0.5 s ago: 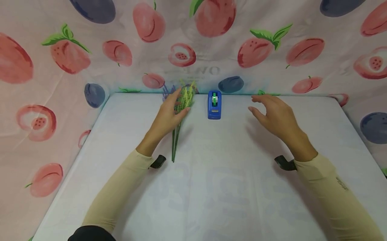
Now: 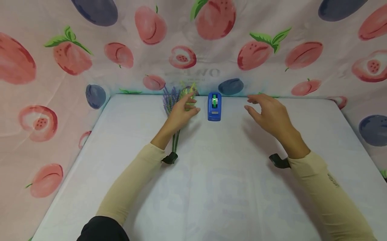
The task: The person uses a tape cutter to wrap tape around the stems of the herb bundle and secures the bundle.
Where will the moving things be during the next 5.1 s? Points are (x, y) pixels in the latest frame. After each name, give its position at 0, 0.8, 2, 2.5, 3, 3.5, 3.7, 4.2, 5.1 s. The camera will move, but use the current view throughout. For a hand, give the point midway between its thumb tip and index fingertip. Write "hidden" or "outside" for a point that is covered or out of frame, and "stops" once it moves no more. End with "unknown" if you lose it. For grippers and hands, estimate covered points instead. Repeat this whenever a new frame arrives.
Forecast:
left hand: (199, 100) (208, 100) (212, 101) stops
right hand: (247, 103) (235, 101) (225, 99) (215, 98) (211, 100) (212, 100) (215, 101) (217, 104) (220, 102)

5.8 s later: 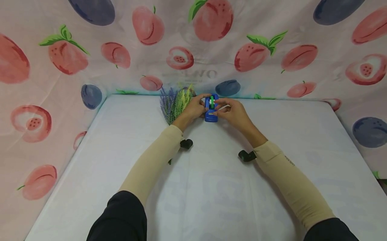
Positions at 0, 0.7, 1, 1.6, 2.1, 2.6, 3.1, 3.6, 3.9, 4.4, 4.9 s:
clear tape strip: hidden hidden hidden (213, 113) (212, 115) (212, 117) (212, 119) (212, 120) (212, 121) (212, 123) (212, 126)
right hand: (215, 108) (214, 114) (214, 116) (215, 117) (214, 122) (213, 126) (213, 128) (213, 131) (213, 132) (213, 136) (213, 139)

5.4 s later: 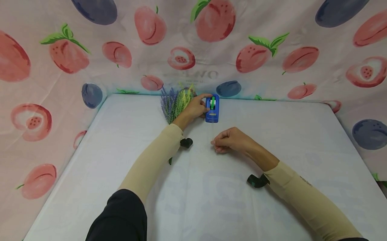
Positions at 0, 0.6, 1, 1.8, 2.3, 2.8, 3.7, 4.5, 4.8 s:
purple and yellow-green herb bundle: (175, 110) (175, 110) (175, 110) (175, 110) (175, 110) (175, 110) (177, 114) (203, 107) (223, 109)
left hand: (212, 103) (212, 102) (212, 102) (196, 101) (181, 114) (176, 132) (175, 144) (185, 146) (199, 144)
right hand: (214, 143) (214, 148) (214, 151) stops

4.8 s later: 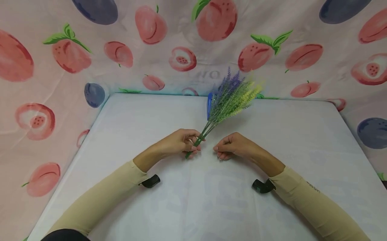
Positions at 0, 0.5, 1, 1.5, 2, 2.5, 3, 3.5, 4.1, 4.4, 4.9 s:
purple and yellow-green herb bundle: (224, 108) (242, 118) (249, 123) (251, 130) (254, 131) (256, 134) (257, 135) (260, 144) (259, 137) stops
left hand: (200, 143) (212, 141) (214, 141) (212, 144) (212, 137) (211, 136) (210, 137) stops
right hand: (216, 151) (217, 151) (217, 149) (218, 145) (219, 136) (215, 142) (218, 143) (221, 143) (219, 140) (221, 140) (224, 139)

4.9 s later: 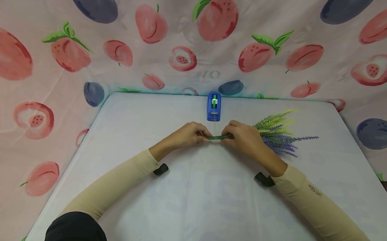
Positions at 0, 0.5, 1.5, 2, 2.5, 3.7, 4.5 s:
purple and yellow-green herb bundle: (261, 136) (262, 137) (259, 133) (259, 134) (259, 129) (259, 126) (257, 124)
left hand: (210, 140) (209, 137) (207, 135) (207, 134) (207, 132) (205, 128) (205, 127)
right hand: (224, 140) (222, 139) (223, 136) (223, 134) (222, 130) (224, 126) (225, 126)

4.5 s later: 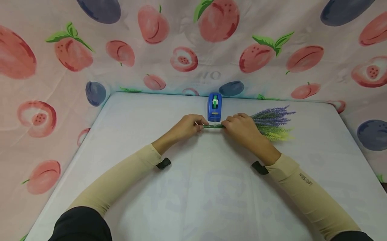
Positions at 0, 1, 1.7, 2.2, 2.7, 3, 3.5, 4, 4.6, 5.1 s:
purple and yellow-green herb bundle: (258, 125) (258, 123) (258, 123) (258, 125) (257, 119) (256, 119) (256, 120) (255, 117) stops
left hand: (206, 127) (206, 124) (205, 123) (205, 121) (204, 120) (203, 119) (204, 120) (205, 117) (207, 117) (212, 115)
right hand: (226, 126) (225, 123) (223, 124) (223, 122) (222, 120) (223, 120) (223, 120) (223, 115) (219, 114) (219, 116)

